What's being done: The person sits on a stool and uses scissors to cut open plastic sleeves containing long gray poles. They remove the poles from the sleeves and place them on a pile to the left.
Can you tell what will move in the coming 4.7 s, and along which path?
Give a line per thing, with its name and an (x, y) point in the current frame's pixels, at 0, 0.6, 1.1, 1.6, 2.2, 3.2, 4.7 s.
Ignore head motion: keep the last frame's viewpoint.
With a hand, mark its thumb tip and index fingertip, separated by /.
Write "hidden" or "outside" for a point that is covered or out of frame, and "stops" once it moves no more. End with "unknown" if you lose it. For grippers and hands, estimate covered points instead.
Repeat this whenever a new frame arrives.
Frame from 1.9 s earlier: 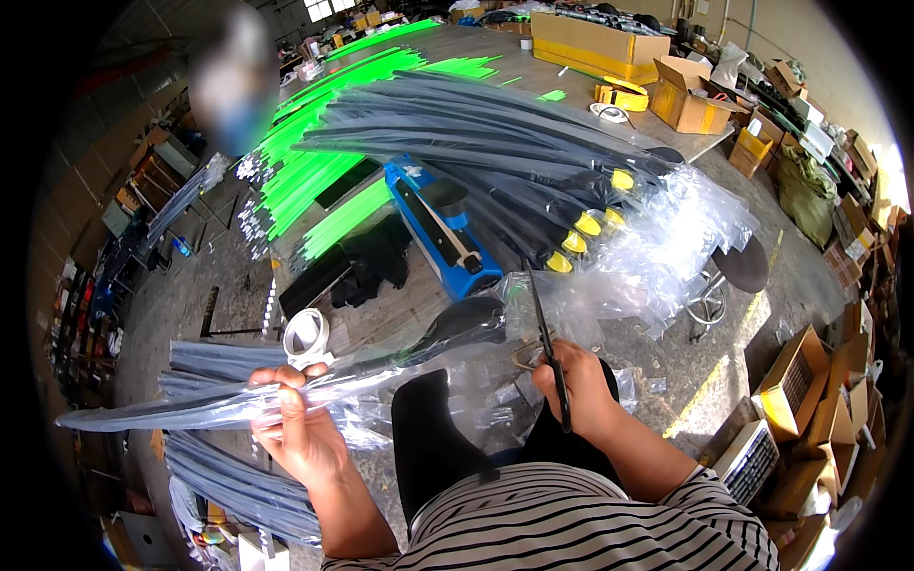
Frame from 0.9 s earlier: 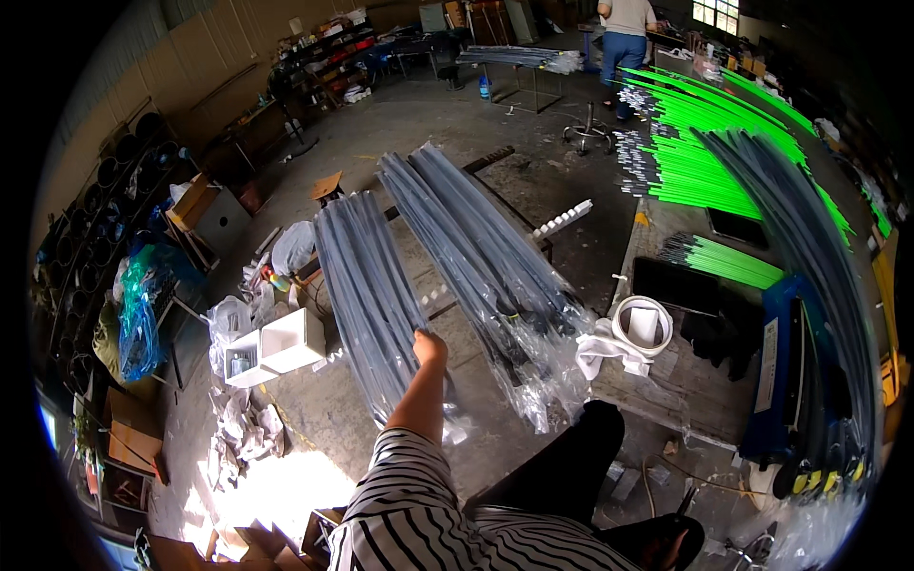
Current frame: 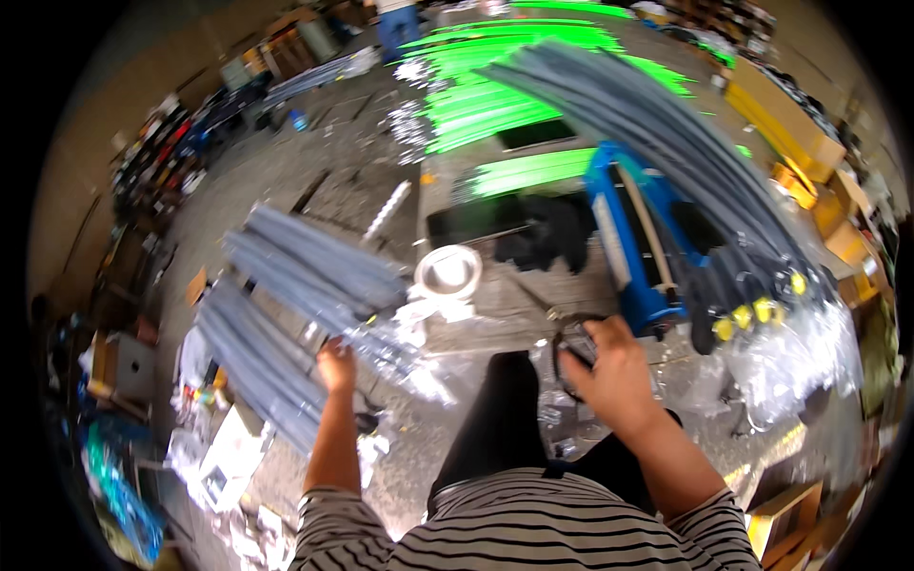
black scissors: (563, 325) (554, 281) stops
gray pole in plastic sleeve: hidden (319, 308) (329, 345) (348, 369) (382, 376) (436, 397) (420, 391)
left hand: (347, 348)/(339, 341) (389, 331)/(392, 341) (495, 427)/(492, 429) (312, 357)/(339, 349) (446, 390)/(442, 386) (318, 356)/(319, 325) (316, 368)/(314, 329)
right hand: (572, 355)/(592, 329) (503, 394)/(499, 381) (437, 408)/(446, 399) (568, 460)/(566, 433) (574, 465)/(580, 426) (653, 424)/(657, 424) (689, 376)/(686, 368)

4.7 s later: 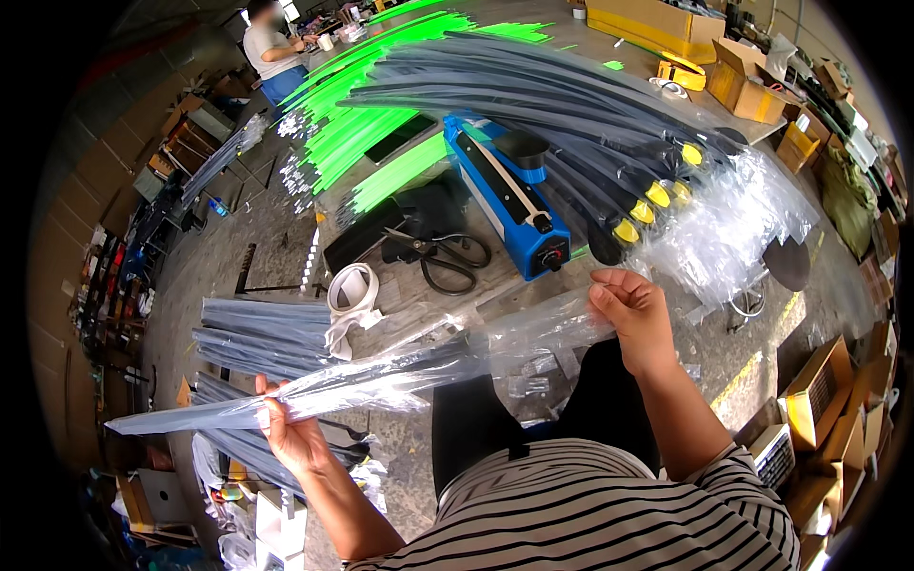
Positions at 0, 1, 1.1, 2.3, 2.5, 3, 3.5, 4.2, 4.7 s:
gray pole in plastic sleeve: (336, 390) (362, 272) (362, 272) (355, 286) (355, 285) (353, 281) (320, 359) (535, 10) (531, 57)
left hand: (266, 404)/(258, 375) (331, 268)/(327, 256) (330, 269)/(326, 257) (331, 272)/(327, 262) (331, 272)/(327, 261) (335, 271)/(330, 261) (294, 361)/(290, 336) (389, 384)/(395, 365) (394, 406)/(400, 403)
right hand: (594, 288)/(593, 282) (574, 140)/(592, 139) (574, 139)/(591, 136) (562, 210)/(548, 198) (562, 210)/(549, 198) (567, 214)/(551, 197) (513, 352)/(491, 305) (721, 123)/(722, 98) (705, 184)/(700, 160)

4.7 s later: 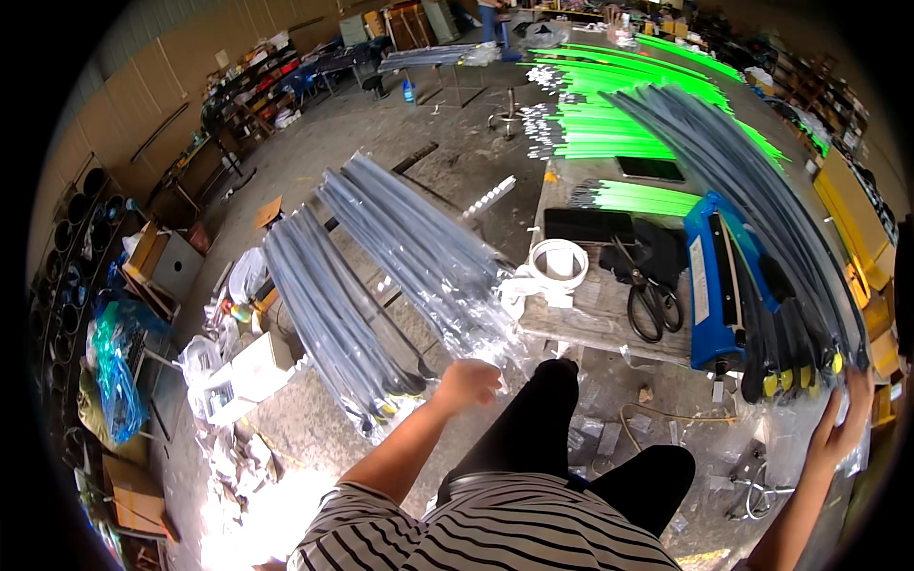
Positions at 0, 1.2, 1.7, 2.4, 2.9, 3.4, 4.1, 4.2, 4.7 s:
gray pole in plastic sleeve: (793, 200) (806, 213) stops
left hand: (493, 376)/(496, 377) (595, 456)/(591, 451) (587, 457)/(588, 458) stops
right hand: (839, 391)/(848, 374) (621, 445)/(607, 448) (619, 447)/(605, 450) stops

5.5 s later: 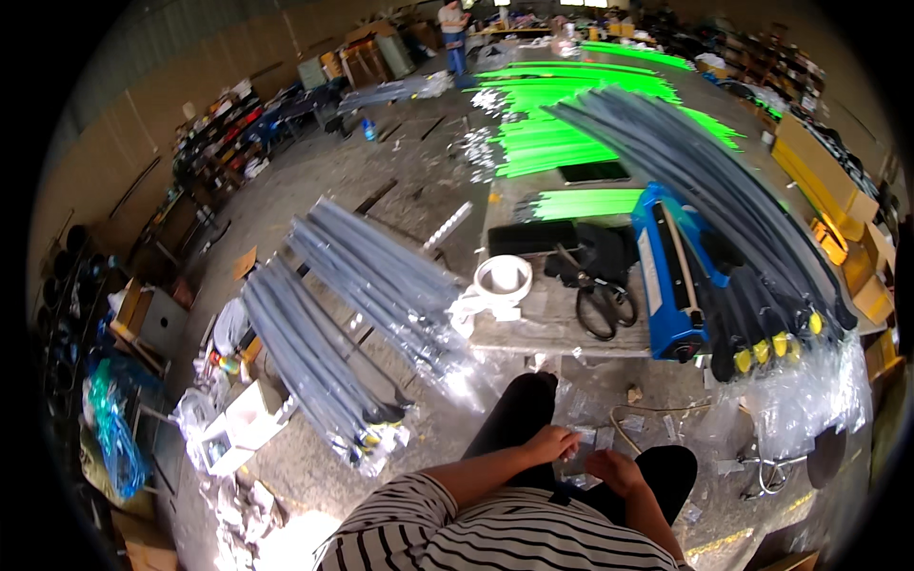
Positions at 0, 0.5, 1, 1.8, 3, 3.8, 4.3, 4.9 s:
gray pole in plastic sleeve: hidden (362, 306) (364, 298) (377, 320) (416, 364) (414, 364) (427, 360) (446, 353)
left hand: (576, 437)/(569, 449) (424, 354)/(416, 359) (440, 365)/(409, 359) (515, 434)/(515, 429) (366, 313)/(383, 317) (346, 312)/(355, 326) (407, 337)/(409, 343) (388, 332)/(399, 328)
right hand: (608, 451)/(596, 455) (609, 452)/(597, 456) (598, 453)/(589, 456) (472, 406)/(481, 396) (647, 486)/(645, 472) (657, 478)/(656, 469) (655, 479)/(651, 471) (660, 448)/(691, 414)

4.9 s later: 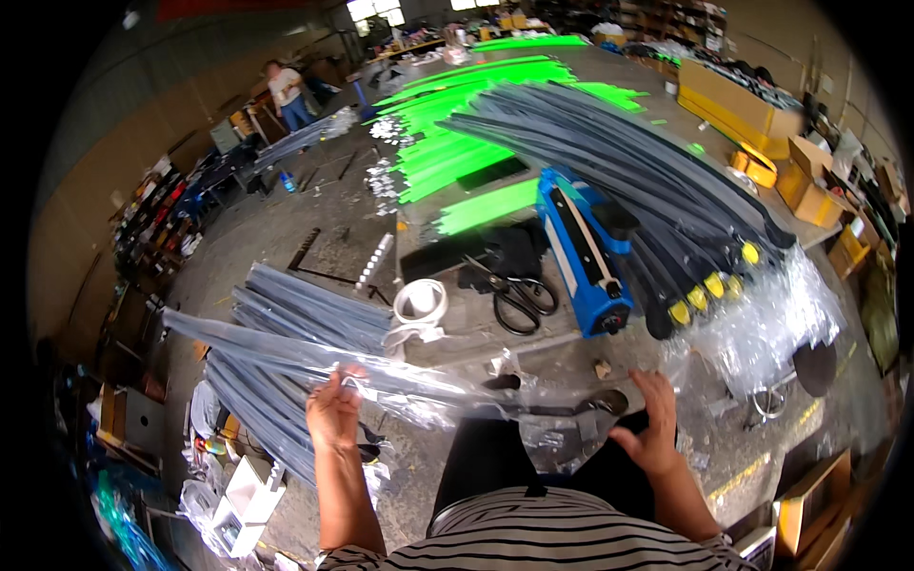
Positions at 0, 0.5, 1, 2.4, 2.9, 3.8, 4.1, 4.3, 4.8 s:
gray pole in plastic sleeve: (386, 383) (428, 402) (422, 395) (412, 383) (389, 387) (401, 377) (423, 379) (405, 384) (383, 364)
left hand: (336, 376)/(345, 370) (292, 372)/(304, 361) (272, 377)/(282, 369) (281, 374)/(292, 365) (289, 379)/(296, 373) (291, 376)/(298, 365) (305, 371)/(313, 358) (302, 373)/(308, 361) (379, 364)/(386, 356)
right hand: (620, 420)/(641, 380) (675, 379)/(669, 385) (734, 381)/(721, 383) (699, 362)/(694, 366) (705, 364)/(711, 367) (611, 431)/(608, 421) (657, 391)/(621, 370) (668, 372)/(639, 354) (643, 372)/(630, 359)

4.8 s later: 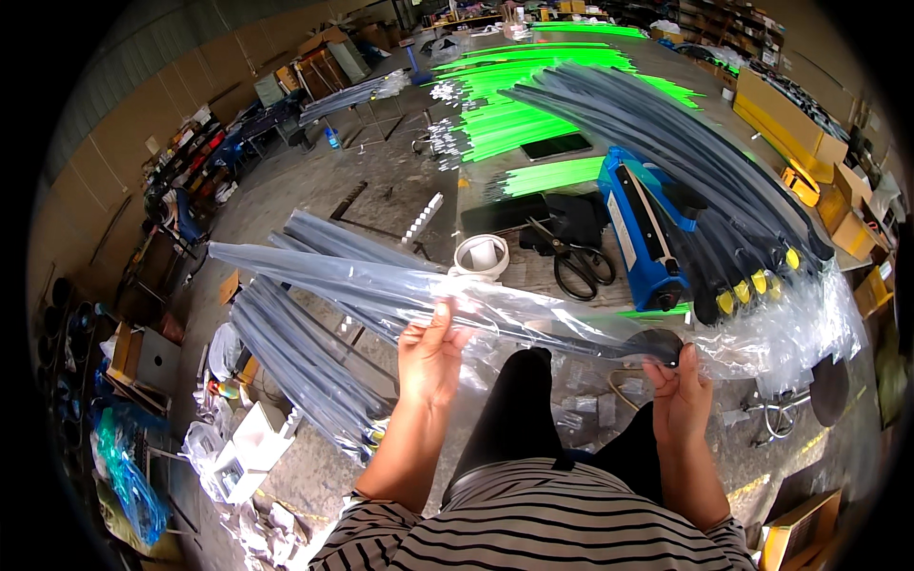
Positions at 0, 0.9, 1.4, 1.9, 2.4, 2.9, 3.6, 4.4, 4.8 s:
gray pole in plastic sleeve: (446, 307) (452, 303) (463, 251) (476, 230) (482, 227) (484, 225) (488, 226) (467, 232) (477, 276)
left hand: (440, 307)/(447, 301) (474, 318)/(475, 310) (518, 252)/(515, 247) (540, 228)/(538, 227) (547, 225)/(543, 222) (546, 225)/(545, 223) (549, 228)/(545, 226) (536, 232)/(534, 232) (540, 307)/(542, 297)
right hand: (691, 347)/(679, 334) (728, 314)/(716, 312) (710, 229)/(716, 242) (721, 217)/(723, 193) (712, 245)/(702, 210) (712, 256)/(700, 221) (699, 275)/(690, 252) (728, 286)/(724, 256) (624, 375)/(629, 312)

